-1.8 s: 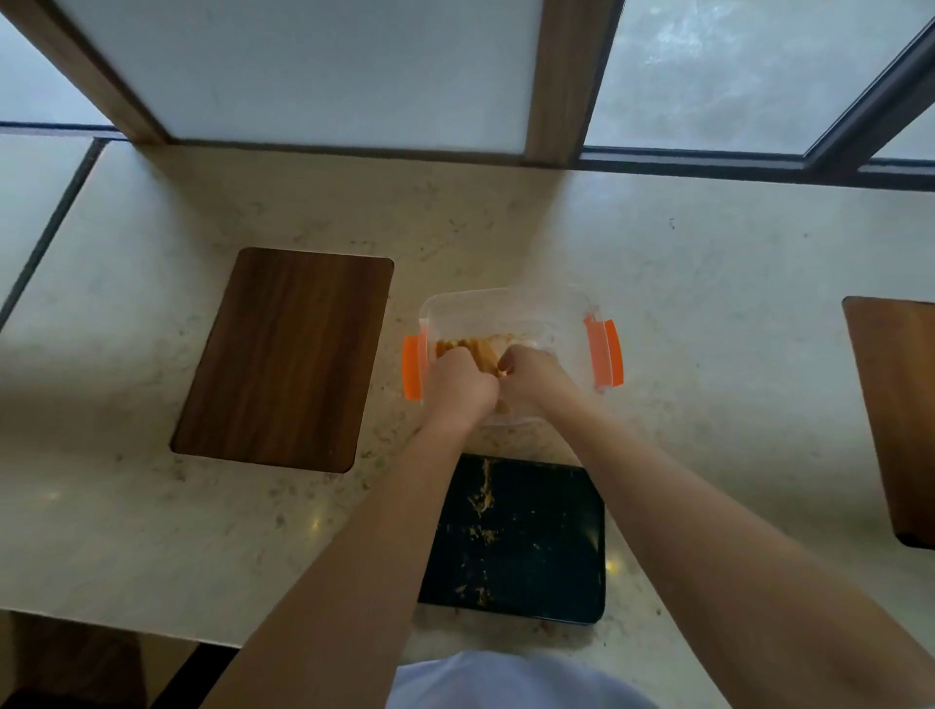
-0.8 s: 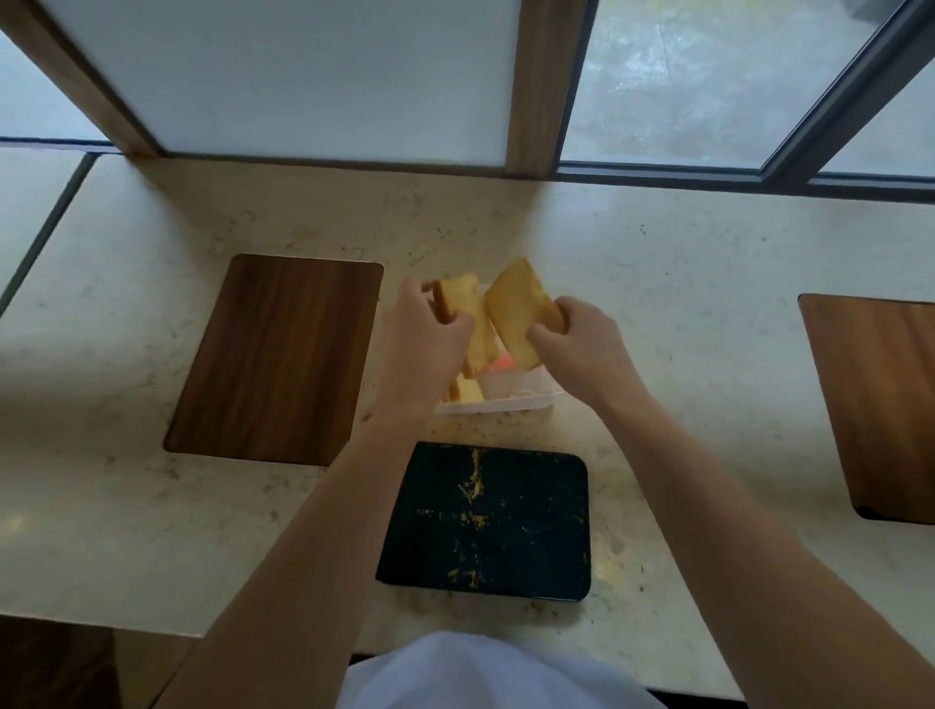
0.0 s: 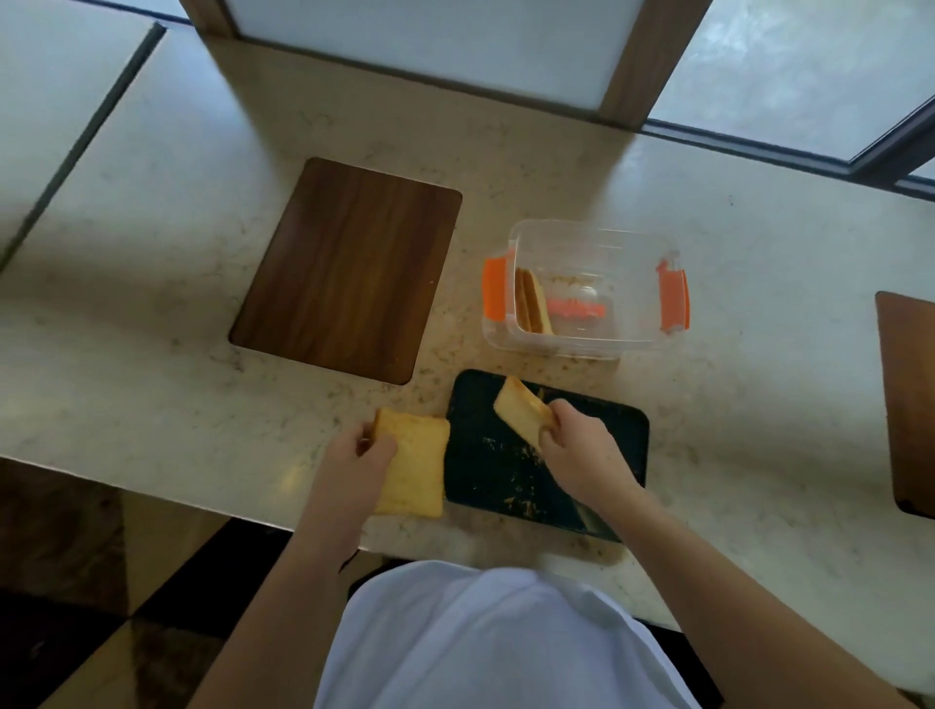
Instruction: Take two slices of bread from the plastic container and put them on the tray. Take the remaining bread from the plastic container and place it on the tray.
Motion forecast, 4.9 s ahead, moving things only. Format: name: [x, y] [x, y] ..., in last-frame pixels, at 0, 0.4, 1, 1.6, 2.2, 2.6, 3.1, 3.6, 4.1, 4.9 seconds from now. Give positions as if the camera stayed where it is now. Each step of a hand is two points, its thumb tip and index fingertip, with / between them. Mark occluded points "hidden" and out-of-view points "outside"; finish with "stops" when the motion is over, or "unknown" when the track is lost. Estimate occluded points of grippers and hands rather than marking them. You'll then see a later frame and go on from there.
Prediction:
brown crust bread slice: [524, 411] [484, 407] [484, 406] [491, 406] [491, 406] [491, 406] [491, 406] [494, 402] [492, 403] [512, 404]
pale bread slice: [409, 463] [396, 450] [409, 444] [464, 441] [491, 467] [480, 470] stops
left hand: [392, 434]/[396, 434] [381, 426]/[382, 417] [391, 424]/[393, 410] [445, 432]/[446, 415] [471, 466]/[464, 442] [460, 476]/[447, 455] [468, 486]/[462, 478] [473, 467]/[487, 414] [478, 461]/[489, 398] [582, 278]/[567, 287]
right hand: [540, 426]/[538, 427] [502, 440]/[498, 392] [495, 433]/[522, 391] [510, 442]/[505, 446] [527, 471]/[532, 460] [516, 469]/[515, 452] [509, 488]/[513, 464] [506, 469]/[502, 412] [492, 467]/[501, 400] [555, 294]/[560, 289]

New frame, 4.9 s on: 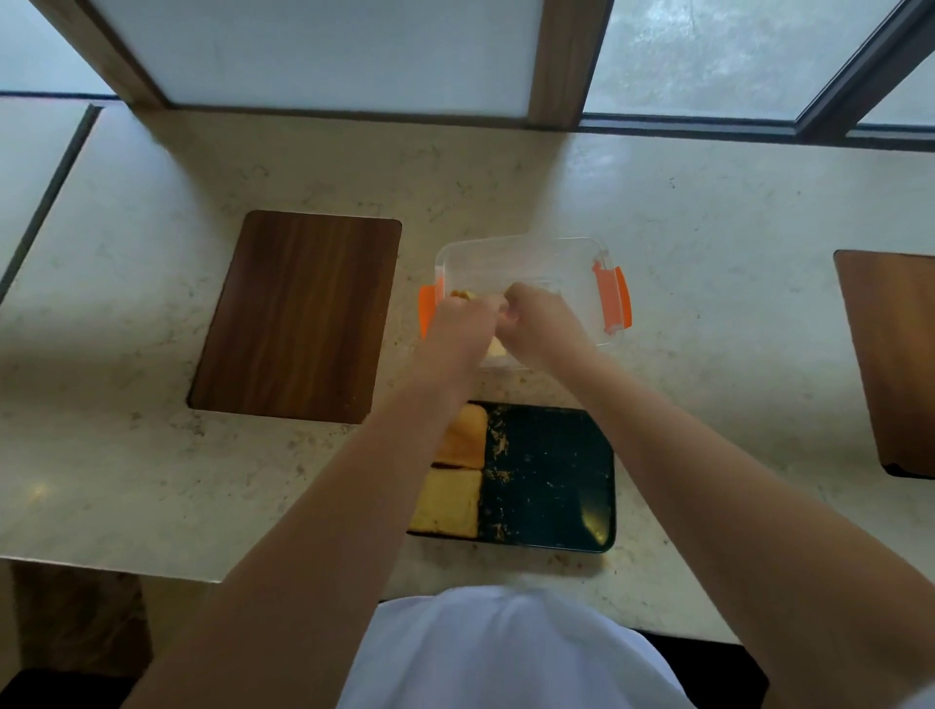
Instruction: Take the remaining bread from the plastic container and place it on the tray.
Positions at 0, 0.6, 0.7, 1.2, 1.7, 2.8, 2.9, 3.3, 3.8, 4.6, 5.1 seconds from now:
pale bread slice: hidden hidden hidden [522, 307] [521, 318] [581, 475] [584, 474] [575, 458] [572, 453] [578, 440] [578, 440]
pale bread slice: hidden hidden hidden [507, 302] [500, 313] [482, 481] [478, 487] [480, 489] [480, 486] [509, 474] [579, 471]
left hand: [504, 299]/[498, 307] [526, 273]/[517, 298] [515, 293]/[517, 311] [517, 318]/[523, 320] [524, 317]/[506, 325] [464, 488]/[467, 454] [459, 490]/[459, 457] [459, 493]/[457, 459] [462, 485]/[455, 451] [493, 484]/[480, 445] [540, 460]/[537, 440]
right hand: [493, 313]/[501, 306] [508, 319]/[511, 331] [514, 319]/[513, 333] [519, 290]/[524, 320] [521, 321]/[518, 329] [594, 486]/[587, 480] [593, 484]/[588, 481] [577, 474]/[572, 473] [572, 480]/[567, 484] [560, 482]/[550, 485] [594, 487]/[593, 487]

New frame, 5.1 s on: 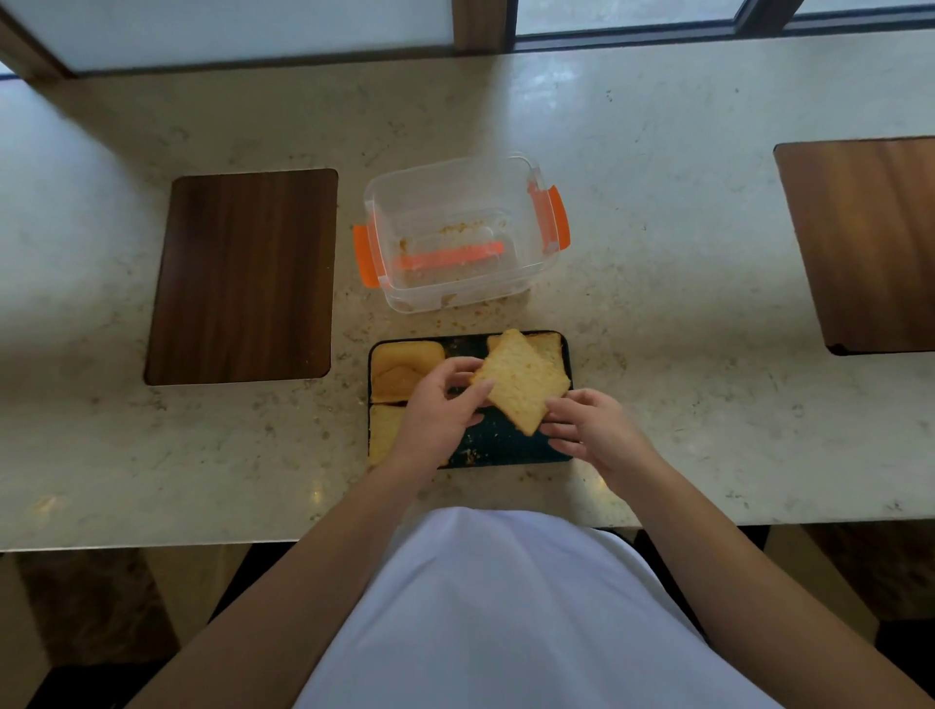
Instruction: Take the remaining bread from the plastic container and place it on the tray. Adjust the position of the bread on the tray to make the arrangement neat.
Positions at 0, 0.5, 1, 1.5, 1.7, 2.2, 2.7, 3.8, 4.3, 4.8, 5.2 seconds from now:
brown crust bread slice: [405, 371] [405, 371] [405, 371] [405, 371] [405, 371] [413, 371] [408, 372] [424, 372] stops
pale bread slice: [387, 434] [387, 434] [387, 434] [387, 434] [387, 434] [387, 434] [387, 434] [396, 437] [404, 438] [412, 439] [399, 434]
pale bread slice: [520, 380] [531, 422] [530, 425] [530, 428] [529, 428] [518, 428] stops
left hand: [487, 379]/[484, 362] [504, 437]/[500, 427] [501, 429]/[485, 407] [498, 422]/[502, 398] [498, 423]/[501, 398] [404, 387]/[396, 365] [381, 393]/[385, 388] [379, 444]/[372, 418] [394, 434]/[383, 412] [400, 420]/[398, 402] [410, 388]/[396, 361]
right hand: [545, 400]/[546, 402] [557, 419]/[566, 410] [558, 422]/[568, 404] [546, 411]/[547, 392] [545, 413]/[545, 395] [484, 386]/[487, 370] [428, 387]/[448, 372] [431, 438]/[453, 439] [440, 444]/[463, 443] [456, 425]/[471, 426] [445, 395]/[468, 376]

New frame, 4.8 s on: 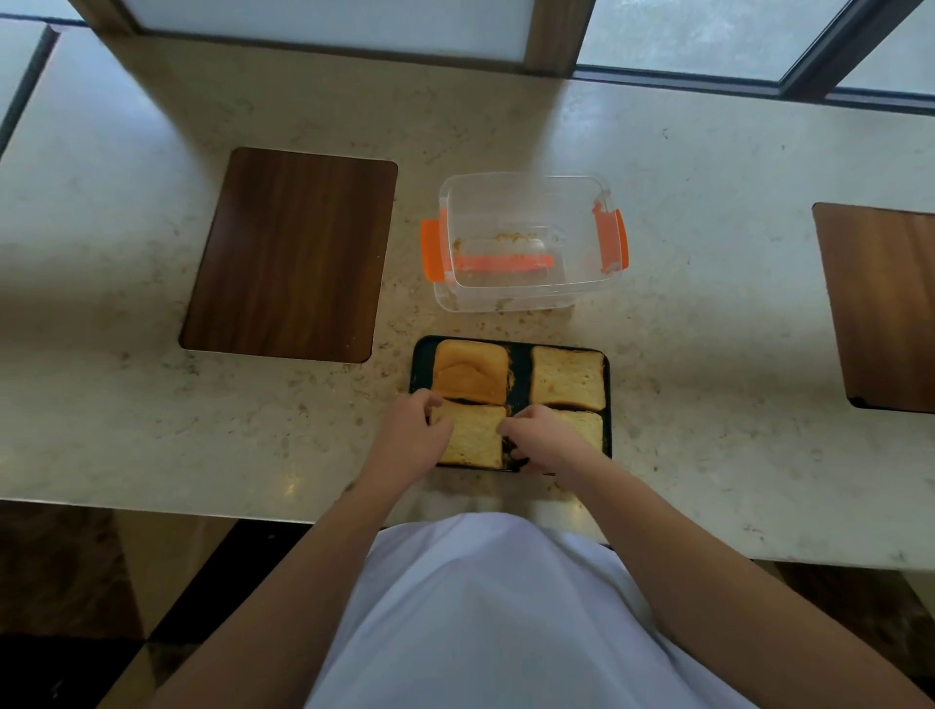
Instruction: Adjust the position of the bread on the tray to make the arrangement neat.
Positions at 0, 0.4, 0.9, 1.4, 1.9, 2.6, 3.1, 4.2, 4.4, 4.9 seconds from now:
left hand: [444, 415]/[440, 397] [456, 385]/[441, 357] [462, 386]/[450, 367] [450, 390]/[440, 378] [533, 389]/[519, 370] [542, 406]/[531, 385] [524, 405]/[527, 400] [537, 396]/[513, 376] [539, 397]/[516, 378] [551, 398]/[529, 380]
right hand: [498, 427]/[507, 430] [491, 396]/[509, 382] [489, 394]/[506, 381] [476, 394]/[494, 380] [571, 393]/[586, 382] [594, 405]/[605, 393] [578, 403]/[587, 392] [576, 401]/[591, 388] [580, 404]/[593, 390] [589, 403]/[601, 391]

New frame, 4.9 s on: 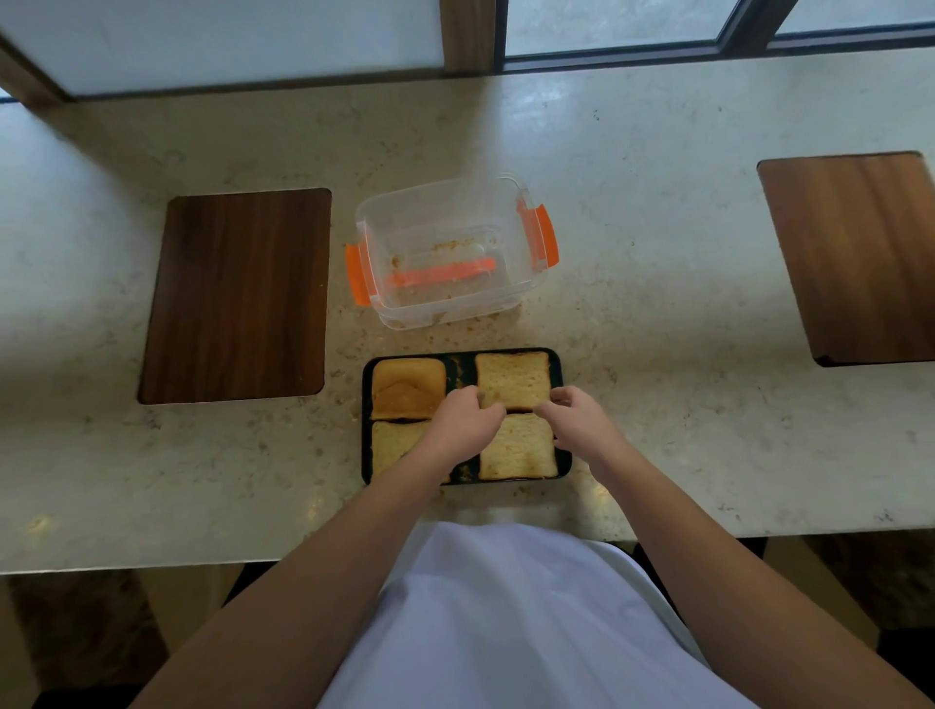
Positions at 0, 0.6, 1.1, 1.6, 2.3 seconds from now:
left hand: [498, 404]/[480, 387] [460, 399]/[448, 380] [383, 403]/[378, 397] [393, 403]/[387, 398] [495, 394]/[476, 369]
right hand: [535, 405]/[553, 389] [537, 402]/[551, 379] [441, 420]/[454, 402] [434, 418]/[451, 401] [534, 408]/[545, 382]

